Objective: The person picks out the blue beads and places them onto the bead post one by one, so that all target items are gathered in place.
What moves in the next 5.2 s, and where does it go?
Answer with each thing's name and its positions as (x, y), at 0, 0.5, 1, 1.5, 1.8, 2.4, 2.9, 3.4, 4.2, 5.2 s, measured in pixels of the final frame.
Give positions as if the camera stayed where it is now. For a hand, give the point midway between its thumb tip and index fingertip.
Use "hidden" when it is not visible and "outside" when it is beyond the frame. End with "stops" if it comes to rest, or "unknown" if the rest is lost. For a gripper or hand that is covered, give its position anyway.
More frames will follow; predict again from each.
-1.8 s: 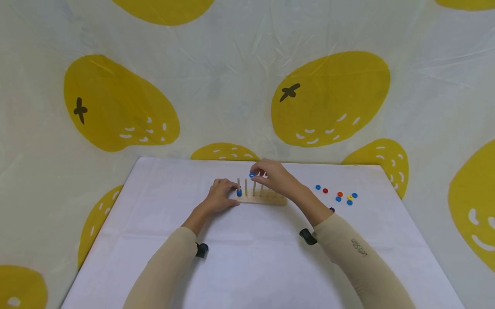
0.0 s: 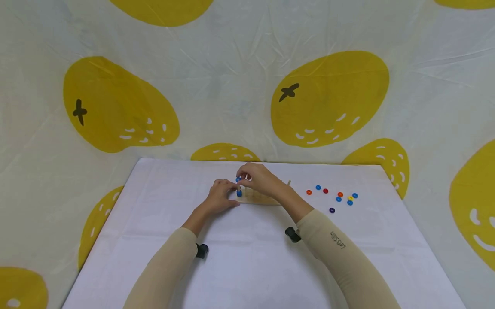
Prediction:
blue bead: (237, 179) (239, 190) stops
blue bead: (318, 187) (318, 187) (318, 187) (318, 187) (318, 187) (318, 187) (318, 187) (318, 187) (319, 184) (301, 173)
right hand: (242, 182) (243, 182) (248, 180) (272, 181) (292, 181) (320, 182) (322, 186) (323, 188) (322, 187) (305, 175)

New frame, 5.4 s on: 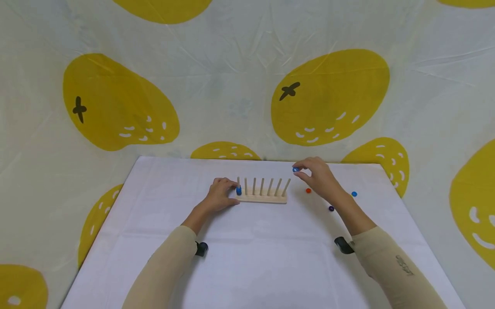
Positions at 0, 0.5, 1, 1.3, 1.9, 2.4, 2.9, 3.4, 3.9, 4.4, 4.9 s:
blue bead: (295, 169) (274, 170) (254, 172) (246, 173) (238, 176) (238, 178) (238, 178) (239, 187) stops
right hand: (299, 171) (278, 173) (258, 175) (250, 176) (243, 178) (243, 180) (243, 180) (244, 178) (254, 177) (283, 179) (318, 187)

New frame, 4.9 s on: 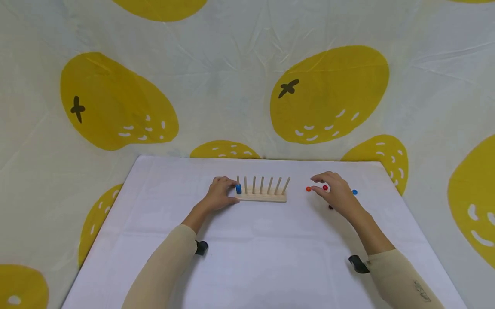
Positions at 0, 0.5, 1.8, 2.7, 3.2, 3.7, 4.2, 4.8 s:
blue bead: hidden hidden (338, 195) (335, 191) (323, 183) (303, 174) (282, 168) (256, 170)
right hand: (318, 185) (342, 191) (343, 197) (340, 194) (328, 186) (308, 176) (286, 170) (260, 173)

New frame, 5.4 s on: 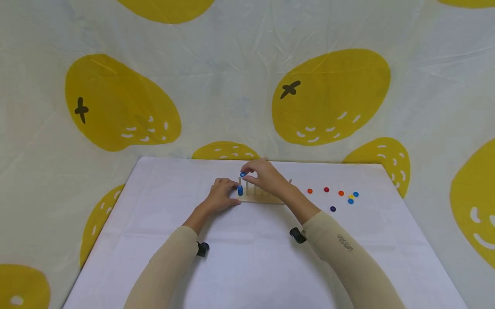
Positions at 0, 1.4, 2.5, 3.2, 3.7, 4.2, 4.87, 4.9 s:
blue bead: (243, 174) (240, 177) (240, 185) stops
right hand: (247, 176) (244, 180) (250, 178) (295, 184) (334, 189) (355, 195) (355, 204) (355, 204)

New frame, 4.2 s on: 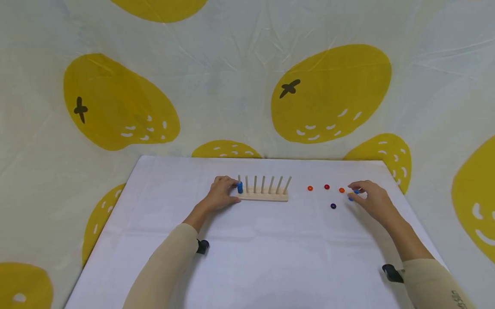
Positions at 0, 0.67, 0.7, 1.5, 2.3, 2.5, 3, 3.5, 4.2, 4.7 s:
blue bead: (351, 199) (351, 198) (351, 198) (352, 199) (348, 196) (343, 194) (319, 184) (292, 178) (272, 173) (254, 171)
right hand: (355, 193) (355, 202) (355, 202) (356, 203) (353, 198) (348, 196) (324, 185) (297, 180) (275, 175) (258, 174)

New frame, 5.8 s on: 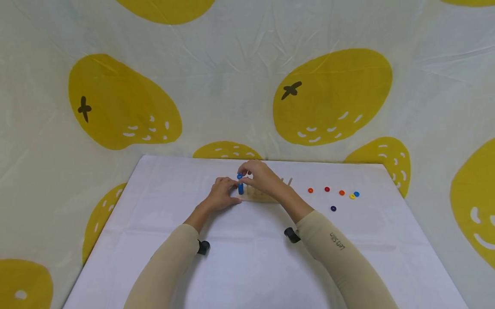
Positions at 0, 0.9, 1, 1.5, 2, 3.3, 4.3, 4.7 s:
right hand: (243, 178) (244, 179) (245, 179) (246, 177) (266, 177) (352, 187) (362, 196) (363, 197)

